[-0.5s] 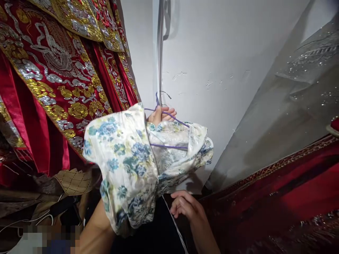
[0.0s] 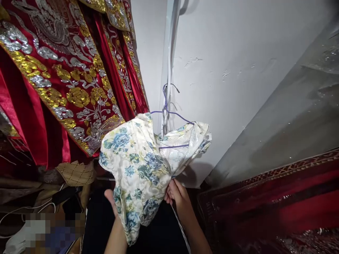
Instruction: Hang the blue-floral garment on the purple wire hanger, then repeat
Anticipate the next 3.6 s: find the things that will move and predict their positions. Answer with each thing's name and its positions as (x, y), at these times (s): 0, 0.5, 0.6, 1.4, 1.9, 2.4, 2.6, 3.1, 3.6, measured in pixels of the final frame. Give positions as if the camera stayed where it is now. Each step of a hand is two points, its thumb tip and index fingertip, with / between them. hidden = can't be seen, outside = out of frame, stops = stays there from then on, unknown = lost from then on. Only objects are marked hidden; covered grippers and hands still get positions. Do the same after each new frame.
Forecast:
blue-floral white garment: (146, 166) (151, 157) (151, 155) (151, 154) (156, 151) (159, 161) (155, 171) (159, 190) (153, 171)
right hand: (169, 180)/(166, 192) (162, 189)/(164, 204) (158, 190)/(160, 205) (167, 129)/(164, 136) (159, 146)/(157, 152) (166, 184)/(167, 199) (168, 185)/(174, 202) (157, 197)/(153, 182) (172, 141)/(169, 128)

